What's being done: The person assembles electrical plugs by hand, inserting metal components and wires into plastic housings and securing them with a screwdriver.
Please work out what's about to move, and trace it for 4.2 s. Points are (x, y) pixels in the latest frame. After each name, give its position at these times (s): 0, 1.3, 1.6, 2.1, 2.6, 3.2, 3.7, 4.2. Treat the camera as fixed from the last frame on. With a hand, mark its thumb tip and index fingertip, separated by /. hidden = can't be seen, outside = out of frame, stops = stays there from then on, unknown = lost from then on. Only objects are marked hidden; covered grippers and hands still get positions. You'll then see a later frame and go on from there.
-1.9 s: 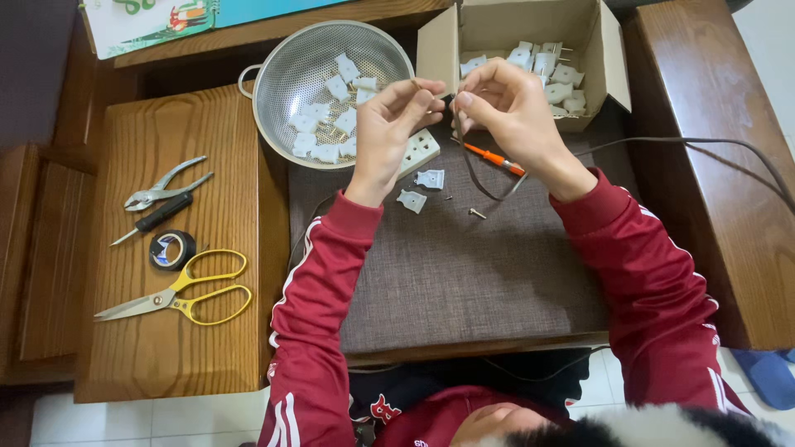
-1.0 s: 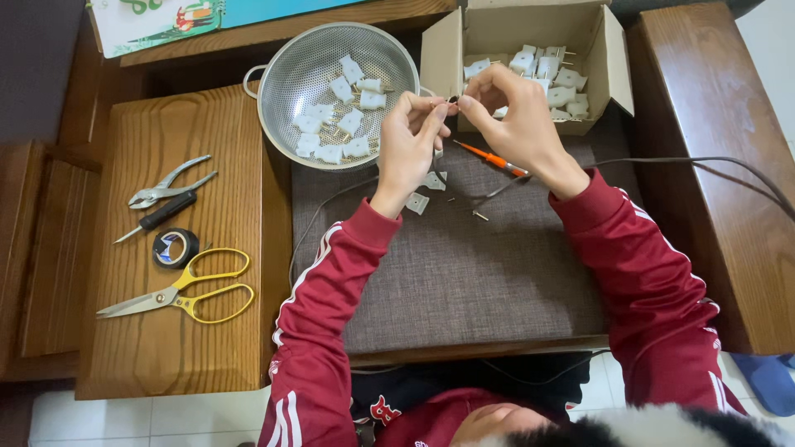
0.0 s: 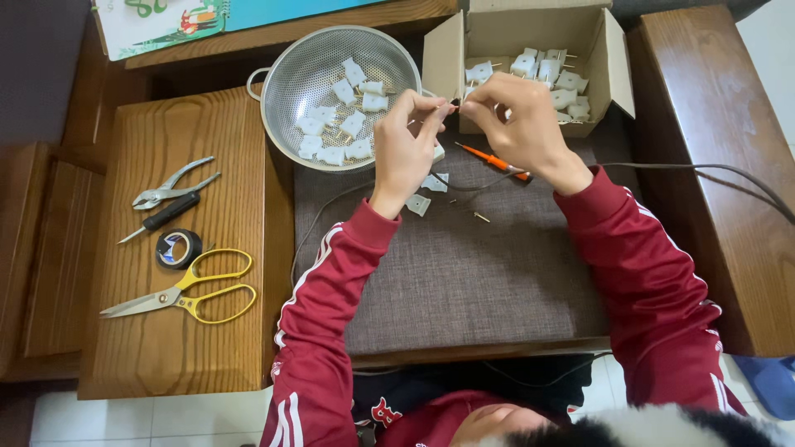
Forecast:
dark brown electrical cord: (609, 164) (612, 163) (612, 162) (610, 163) (611, 162) (612, 160) (634, 169) (636, 171)
left hand: (448, 108)/(441, 111) (453, 111)/(449, 112) (452, 112)/(448, 115) (454, 114)/(452, 106) (454, 110)/(447, 113) (447, 107)/(441, 111) (462, 123)/(457, 121) (463, 124)/(460, 124)

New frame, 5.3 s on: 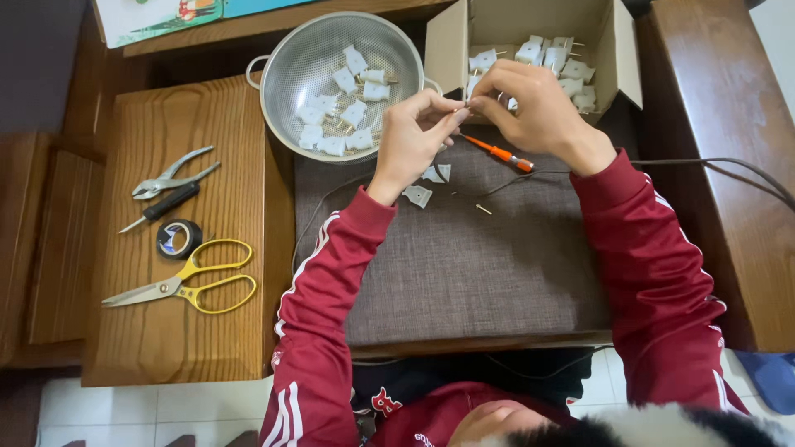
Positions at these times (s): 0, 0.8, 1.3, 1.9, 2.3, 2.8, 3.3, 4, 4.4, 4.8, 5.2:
dark brown electrical cord: (636, 163) (634, 162) (635, 163) (628, 162) (627, 161) (627, 162) (603, 165) (597, 165) (595, 161) (593, 154) (610, 151)
left hand: (466, 114)/(462, 115) (467, 115)/(463, 116) (464, 108)/(457, 114) (457, 104)/(450, 106) (455, 101)/(447, 105) (448, 96)/(439, 97) (455, 99)/(446, 98) (453, 96)/(446, 98) (453, 95)/(443, 99) (435, 85)/(425, 86) (439, 88)/(433, 83)
right hand: (473, 99)/(480, 104) (469, 100)/(475, 106) (482, 81)/(485, 92) (471, 95)/(478, 97) (472, 87)/(477, 96) (481, 90)/(466, 92) (632, 438)/outside (578, 426)/(566, 423) (528, 358)/(479, 344) (443, 102)/(455, 79) (441, 104)/(443, 70)

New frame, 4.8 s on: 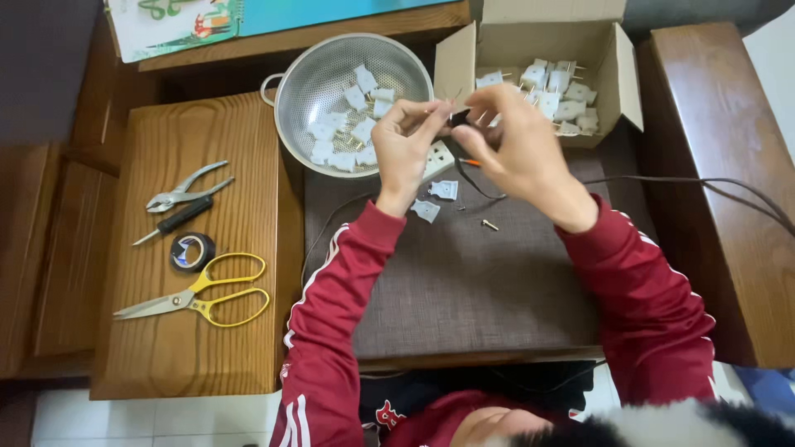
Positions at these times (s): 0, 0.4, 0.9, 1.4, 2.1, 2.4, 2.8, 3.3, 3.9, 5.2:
dark brown electrical cord: (604, 179) (619, 176) (621, 167) (633, 152) (632, 156) (627, 147) (627, 142) (625, 133) (612, 120) (631, 121)
small brass plug pin: hidden hidden (409, 79) (419, 95) (438, 97) (438, 113) (441, 115) (443, 107) (443, 113) (441, 128)
left hand: (450, 109)/(441, 109) (453, 112)/(448, 106) (423, 75)/(423, 69) (430, 98)/(434, 85) (434, 106)/(435, 93) (435, 106)/(441, 103) (443, 107)/(443, 103) (452, 113)/(448, 97) (453, 119)/(452, 104) (448, 131)/(446, 122)
right hand: (460, 127)/(471, 105) (456, 128)/(459, 96) (453, 89)/(462, 84) (463, 106)/(465, 92) (463, 100)/(465, 99) (445, 115)/(450, 104) (444, 115)/(451, 105) (451, 104)/(454, 98) (451, 120)/(456, 126) (445, 131)/(450, 135)

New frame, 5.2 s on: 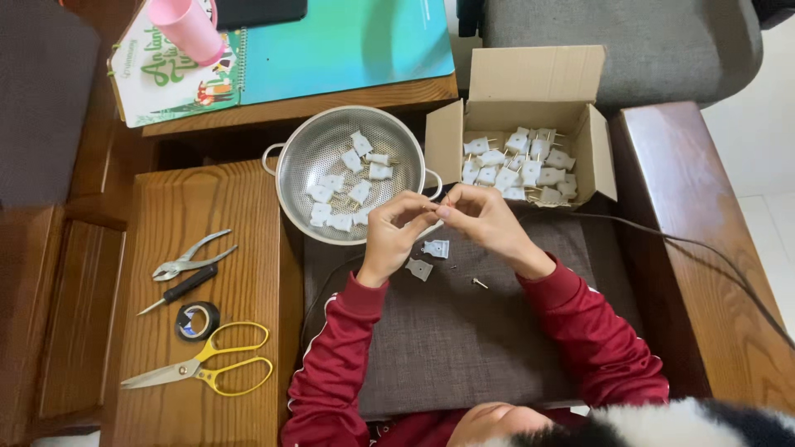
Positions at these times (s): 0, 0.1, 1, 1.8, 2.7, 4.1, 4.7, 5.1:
dark brown electrical cord: (602, 216) (601, 219) (591, 228) (595, 228) (607, 232) (603, 225) (604, 232) (604, 232)
small brass plug pin: (432, 211) (433, 211) (434, 210) (436, 206) (436, 203) (435, 159) (439, 162) (441, 164)
left hand: (438, 214)/(437, 205) (438, 213)/(437, 205) (439, 213)/(438, 205) (438, 208)/(438, 200) (439, 207)/(439, 200) (437, 160)/(435, 154) (439, 167)/(438, 158) (441, 167)/(441, 159)
right hand: (436, 212)/(440, 214) (436, 212)/(441, 215) (439, 211)/(441, 213) (448, 192)/(443, 203) (450, 190)/(446, 208) (447, 164)/(436, 161) (447, 167)/(436, 166) (448, 168)/(436, 169)

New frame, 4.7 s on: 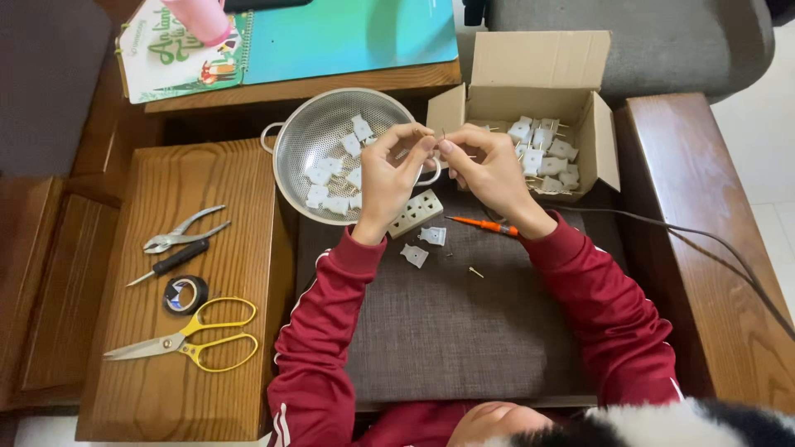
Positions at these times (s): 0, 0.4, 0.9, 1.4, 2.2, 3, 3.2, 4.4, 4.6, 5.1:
left hand: (433, 141)/(433, 133) (435, 141)/(435, 134) (436, 143)/(437, 135) (437, 143)/(438, 135) (439, 142)/(438, 134) (438, 141)/(436, 133) (439, 142)/(438, 134) (436, 138)/(435, 129) (424, 125)/(423, 116) (434, 139)/(432, 130)
right hand: (442, 143)/(430, 142) (443, 144)/(431, 145) (443, 145)/(433, 148) (446, 141)/(434, 147) (446, 139)/(436, 145) (446, 143)/(434, 145) (447, 142)/(435, 145) (439, 139)/(437, 139) (436, 126)/(434, 126) (438, 141)/(436, 142)

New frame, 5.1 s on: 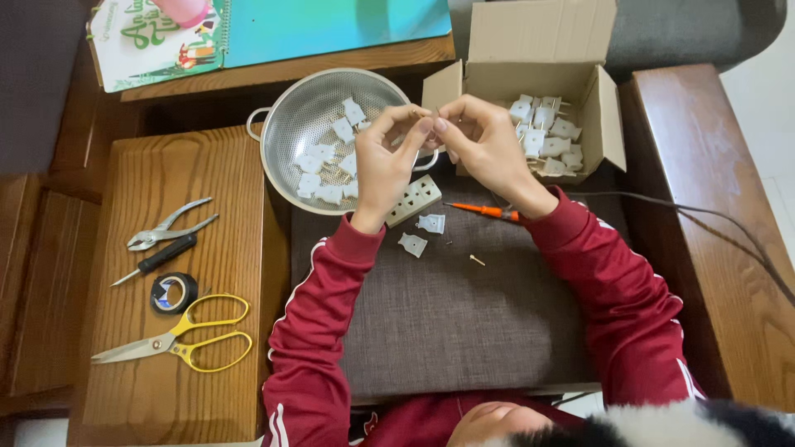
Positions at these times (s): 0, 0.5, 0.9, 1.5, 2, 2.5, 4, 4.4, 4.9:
dark brown electrical cord: (604, 192) (592, 188) (591, 188) (592, 189) (596, 188) (600, 191) (628, 217) (621, 214) (557, 219)
small brass plug pin: (430, 115) (412, 110) (413, 111) (415, 112) (413, 112) (414, 117) hidden hidden hidden
left hand: (431, 119)/(429, 110) (421, 118)/(425, 108) (416, 118)/(424, 110) (418, 117)/(425, 110) (421, 119)/(423, 116) (426, 122)/(425, 105) (436, 128)/(435, 122) (427, 125)/(426, 121) (446, 143)/(443, 148)
right hand: (435, 122)/(433, 123) (440, 117)/(440, 118) (439, 120)/(439, 119) (439, 121)/(439, 118) (446, 110)/(451, 113) (449, 116)/(450, 111) (446, 115)/(445, 118) (445, 124)/(447, 130) (460, 129)/(452, 108)

